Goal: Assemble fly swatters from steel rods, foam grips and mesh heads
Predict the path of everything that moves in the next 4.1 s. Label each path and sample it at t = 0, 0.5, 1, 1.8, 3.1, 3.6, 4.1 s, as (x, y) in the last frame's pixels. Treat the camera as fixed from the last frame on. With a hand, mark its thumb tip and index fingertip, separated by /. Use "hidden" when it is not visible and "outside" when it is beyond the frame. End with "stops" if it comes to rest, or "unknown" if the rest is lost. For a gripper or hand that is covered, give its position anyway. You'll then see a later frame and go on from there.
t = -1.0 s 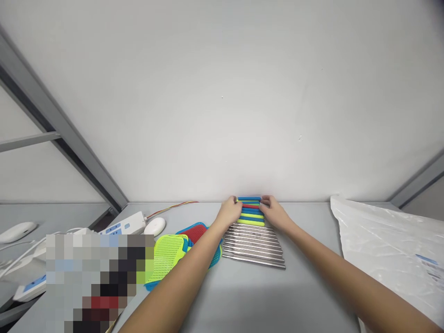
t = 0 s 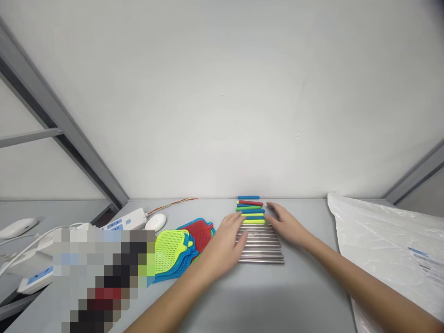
yellow-green foam grip: hidden hidden hidden hidden (240, 210) (277, 230) (288, 248)
left hand: (246, 233)/(249, 218) (252, 270)/(261, 250) (240, 221)/(238, 206) (241, 216)/(242, 204) (262, 280)/(262, 252) (256, 274)/(251, 262) (253, 262)/(250, 266)
right hand: (267, 214)/(267, 203) (269, 215)/(266, 209) (269, 211)/(269, 204) (261, 211)/(260, 203) (251, 209)/(252, 209) (286, 233)/(285, 231) (286, 245)/(298, 250)

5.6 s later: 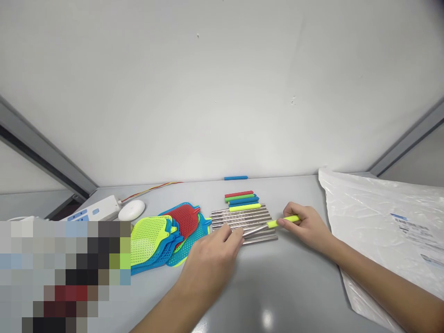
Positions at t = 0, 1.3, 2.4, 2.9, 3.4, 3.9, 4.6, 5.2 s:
yellow-green foam grip: (283, 221) (278, 239) (277, 238) (277, 235) (272, 227) (278, 233) (286, 243) (284, 247)
telescopic steel rod: (255, 229) (253, 244) (251, 242) (251, 240) (242, 231) (240, 231) (257, 241) (257, 248)
left hand: (234, 241)/(239, 238) (251, 251)/(240, 257) (237, 245)/(233, 253) (238, 242)/(233, 254) (229, 234)/(223, 242) (231, 235)/(225, 242) (186, 231)/(180, 227) (160, 242)/(168, 239)
right hand: (278, 220)/(291, 223) (273, 246)/(283, 238) (274, 244)/(280, 241) (276, 241)/(281, 237) (286, 225)/(296, 240) unknown

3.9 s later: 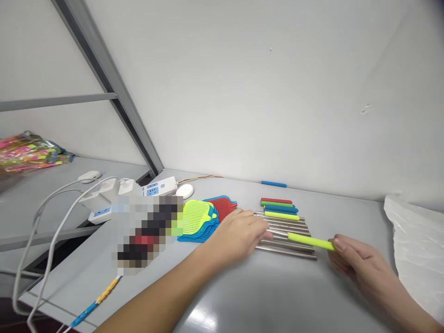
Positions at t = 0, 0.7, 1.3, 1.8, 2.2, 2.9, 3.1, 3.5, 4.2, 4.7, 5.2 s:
yellow-green mesh swatter head: (194, 216) (194, 216) (196, 220) (199, 218) (198, 220) (237, 274) (236, 286) (236, 280) outside (311, 239) (269, 205)
yellow-green foam grip: (319, 250) (328, 263) (324, 267) (324, 268) (324, 269) (325, 267) (325, 266) (321, 269) (323, 283) (346, 236) (335, 260)
telescopic steel rod: (277, 233) (292, 249) (290, 256) (289, 257) (289, 258) (291, 256) (287, 254) (284, 258) (286, 257) (337, 204) (311, 228)
left hand: (268, 234)/(260, 239) (231, 217)/(224, 212) (207, 220)/(212, 219) (210, 221)/(215, 219) (210, 221)/(212, 221) (252, 224)/(252, 231) (261, 246)/(268, 259) (258, 242)/(270, 255) (305, 278)/(303, 241) (288, 243)/(296, 231) (257, 208)/(261, 208)

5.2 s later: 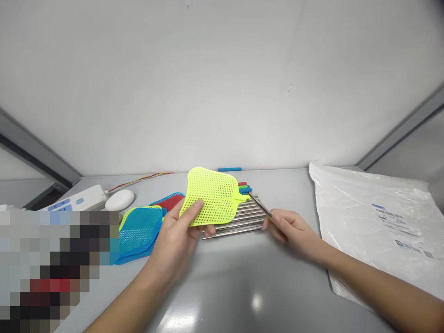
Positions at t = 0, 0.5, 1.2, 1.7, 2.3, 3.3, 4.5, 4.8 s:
yellow-green mesh swatter head: (212, 197) (203, 201) (201, 202) (202, 202) (202, 202) (189, 206) (241, 162) (239, 163)
yellow-green foam grip: (279, 228) hidden hidden hidden hidden (264, 237) (282, 254) (283, 256)
telescopic steel rod: (260, 205) (253, 224) (252, 222) (252, 223) (250, 223) (246, 230) (266, 216) (266, 216)
left hand: (204, 202)/(211, 200) (192, 203)/(200, 198) (192, 202)/(198, 198) (193, 204)/(198, 201) (194, 207)/(198, 211) (237, 221)/(241, 219) (263, 191)/(274, 205) (263, 191)/(275, 205)
right hand: (272, 216)/(265, 232) (264, 231)/(262, 244) (265, 231)/(264, 244) (264, 232)/(264, 245) (264, 231)/(269, 245) (257, 239)/(256, 254) (265, 225)/(271, 246) (265, 225)/(272, 246)

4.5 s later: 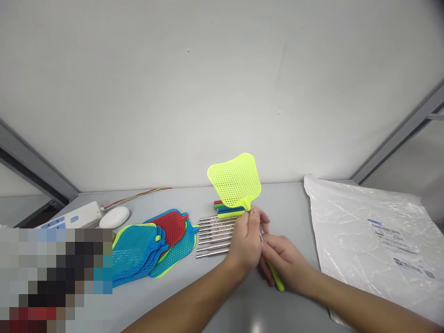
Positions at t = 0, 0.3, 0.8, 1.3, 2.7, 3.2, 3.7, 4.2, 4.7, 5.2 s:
yellow-green mesh swatter head: (235, 180) (234, 181) (219, 191) (191, 208) (179, 212) (192, 211) (177, 263) (132, 315) (152, 311) (114, 289)
yellow-green foam grip: (276, 277) (277, 279) (267, 259) (256, 261) (255, 238) (270, 226) (256, 236) (263, 279) (287, 281) (324, 240)
telescopic steel rod: (260, 235) (260, 236) (251, 237) (233, 245) (229, 231) (235, 221) (229, 246) (233, 288) (262, 291) (268, 255)
left hand: (257, 210)/(268, 223) (256, 210)/(269, 224) (231, 221)/(247, 225) (204, 220)/(219, 223) (202, 220)/(206, 213) (189, 205)/(184, 191) (182, 265)/(172, 228) (242, 303)/(242, 289) (268, 317)/(249, 325) (200, 279)/(206, 295)
right hand: (259, 245)/(266, 268) (259, 245)/(267, 268) (260, 255)/(256, 270) (252, 269)/(250, 273) (261, 243)/(257, 250) (270, 227)/(269, 229) (264, 239)/(261, 237) (272, 290)/(270, 277) (291, 296)/(301, 287) (321, 248)/(319, 243)

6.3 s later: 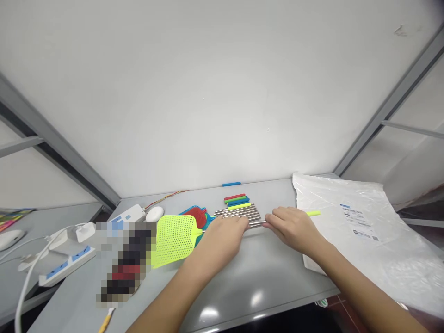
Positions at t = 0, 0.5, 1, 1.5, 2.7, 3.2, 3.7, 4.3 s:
yellow-green mesh swatter head: (173, 240) (172, 236) (101, 258) outside (50, 244) (70, 235) (63, 237) (34, 216)
yellow-green foam grip: (312, 214) (336, 202) (316, 204) (314, 212) (306, 210) (307, 214) (308, 212) hidden
telescopic steel rod: (255, 225) (270, 216) (239, 223) (211, 232) (213, 221) (215, 221) (216, 222) (205, 218)
left hand: (241, 229)/(243, 236) (231, 226)/(232, 234) (237, 226)/(230, 232) (220, 232)/(209, 235) (204, 225)/(195, 230) (210, 223)/(209, 220) (208, 224)/(208, 221) (203, 217)/(204, 217)
right hand: (265, 224)/(272, 225) (298, 212)/(303, 215) (276, 216)/(281, 217) (269, 219)/(274, 221) (298, 212)/(292, 207) (297, 215)/(294, 211) (295, 217)/(292, 213) (295, 219)/(292, 216)

